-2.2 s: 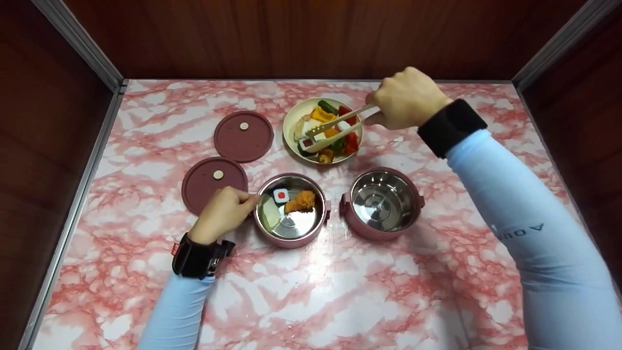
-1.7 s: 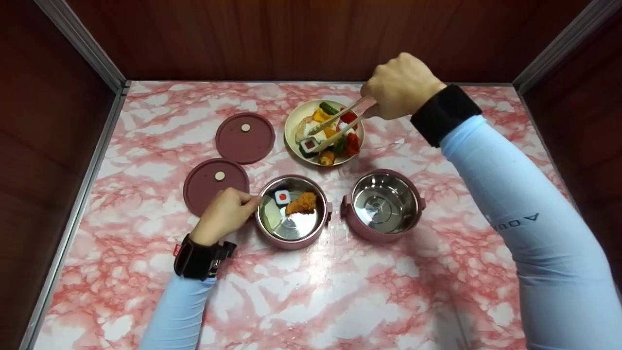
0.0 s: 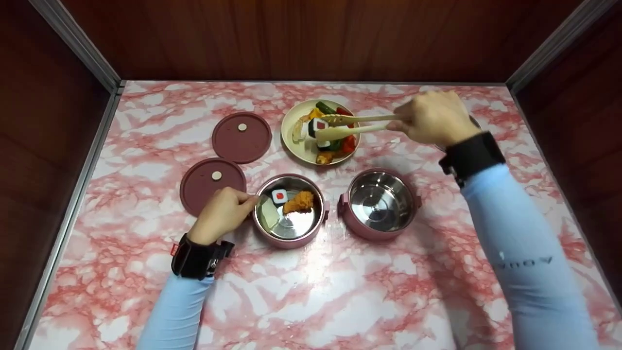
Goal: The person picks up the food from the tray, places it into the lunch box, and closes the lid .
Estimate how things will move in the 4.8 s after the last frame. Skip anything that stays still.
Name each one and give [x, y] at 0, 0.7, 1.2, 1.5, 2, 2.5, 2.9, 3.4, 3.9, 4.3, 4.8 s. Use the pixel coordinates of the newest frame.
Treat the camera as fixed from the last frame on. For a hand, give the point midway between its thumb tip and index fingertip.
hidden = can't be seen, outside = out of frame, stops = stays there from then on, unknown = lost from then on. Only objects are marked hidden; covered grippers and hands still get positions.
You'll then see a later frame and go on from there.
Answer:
cream serving tongs: [364, 123] [377, 152] [362, 191] [350, 211] [338, 212] [330, 209] [329, 205] [328, 205] [346, 187] [371, 172] [407, 153]
large sushi roll with red square center: [318, 128] [324, 133] [306, 180] [294, 207] [286, 218] [286, 225] [293, 221] [288, 228] stops
right hand: [394, 123] [408, 157] [400, 193] [388, 210] [372, 209] [365, 207] [367, 198] [357, 202] [379, 184] [408, 180] [437, 167]

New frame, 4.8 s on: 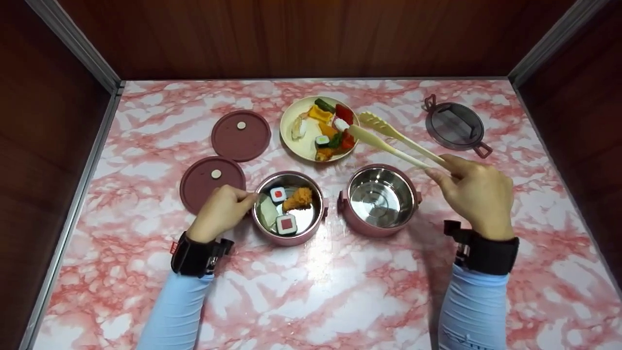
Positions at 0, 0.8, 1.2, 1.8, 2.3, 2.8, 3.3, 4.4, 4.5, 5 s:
cream serving tongs: [406, 149] [389, 157] [387, 157] [389, 158] [390, 154] [389, 151] [391, 155] [380, 163] [375, 170] [351, 194]
red sausage-like food piece: [348, 142] [348, 139] [348, 140] [348, 139] [348, 139] [349, 140] [350, 138] [321, 145] [316, 153] [293, 189]
right hand: [436, 162] [414, 166] [413, 167] [419, 174] [420, 170] [419, 169] [419, 171] [414, 174] [408, 180] [386, 201]

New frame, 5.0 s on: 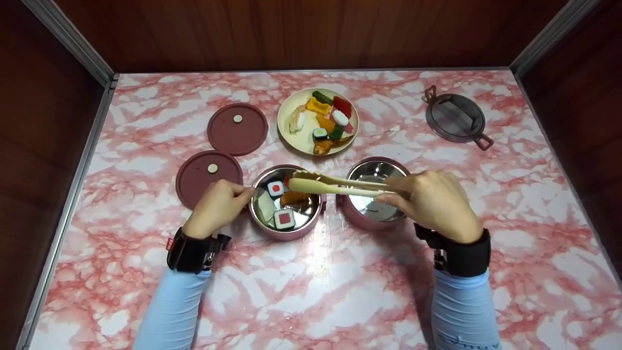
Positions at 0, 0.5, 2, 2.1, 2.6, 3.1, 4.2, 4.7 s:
cream serving tongs: [350, 188] [343, 197] [342, 199] [341, 199] [349, 176] [391, 150] [387, 139] [370, 127]
red sausage-like food piece: [291, 183] [286, 199] stops
right hand: [386, 195] [375, 200] [372, 199] [370, 200] [387, 184] [424, 165] [417, 141] [406, 125]

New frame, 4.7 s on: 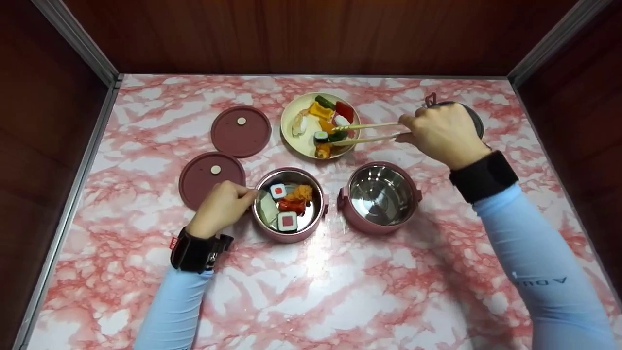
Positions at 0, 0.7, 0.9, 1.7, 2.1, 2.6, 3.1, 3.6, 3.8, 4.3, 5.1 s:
cream serving tongs: [373, 132] [374, 124] [374, 123] [372, 119] [344, 165] [336, 178] [335, 183] [340, 169] [350, 144] [390, 112] [383, 120]
green leafy vegetable piece: [337, 136] [336, 132] [336, 132] [318, 132] [295, 189] [305, 217] stops
right hand: [409, 131] [408, 121] [410, 120] [411, 116] [387, 149] [373, 142] [377, 152] [374, 146] [382, 130] [424, 107] [412, 128]

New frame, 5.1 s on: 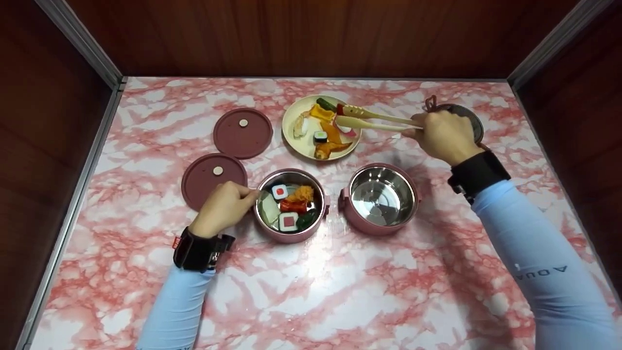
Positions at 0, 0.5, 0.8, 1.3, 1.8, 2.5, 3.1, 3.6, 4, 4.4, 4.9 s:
cream serving tongs: [384, 122] [378, 128] [379, 128] [384, 124] [381, 118] [331, 172] [325, 171] [326, 171] [330, 167] [370, 142] [413, 144]
purple and white nigiri sushi: [345, 126] [346, 130] [346, 129] [346, 127] [335, 118] [288, 185] stops
right hand: [413, 130] [406, 137] [407, 136] [413, 133] [409, 123] [369, 159] [359, 153] [361, 156] [364, 153] [411, 144] [446, 159]

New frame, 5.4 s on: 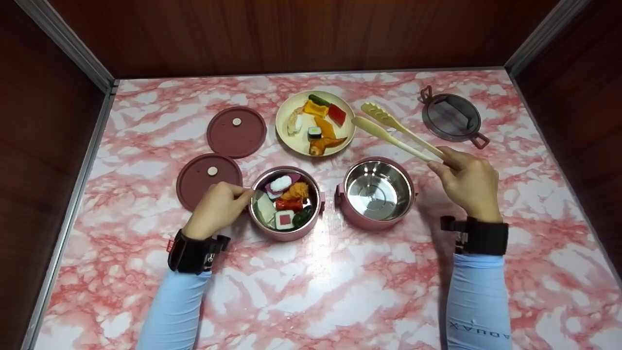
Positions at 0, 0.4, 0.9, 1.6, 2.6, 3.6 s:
cream serving tongs: [406, 139] [408, 141] [409, 140] [388, 141] [345, 112] [308, 105]
left hand: [254, 198] [246, 197] [257, 177] [352, 183] stops
right hand: [438, 152] [438, 153] [439, 153] [421, 145] [375, 108] [336, 77]

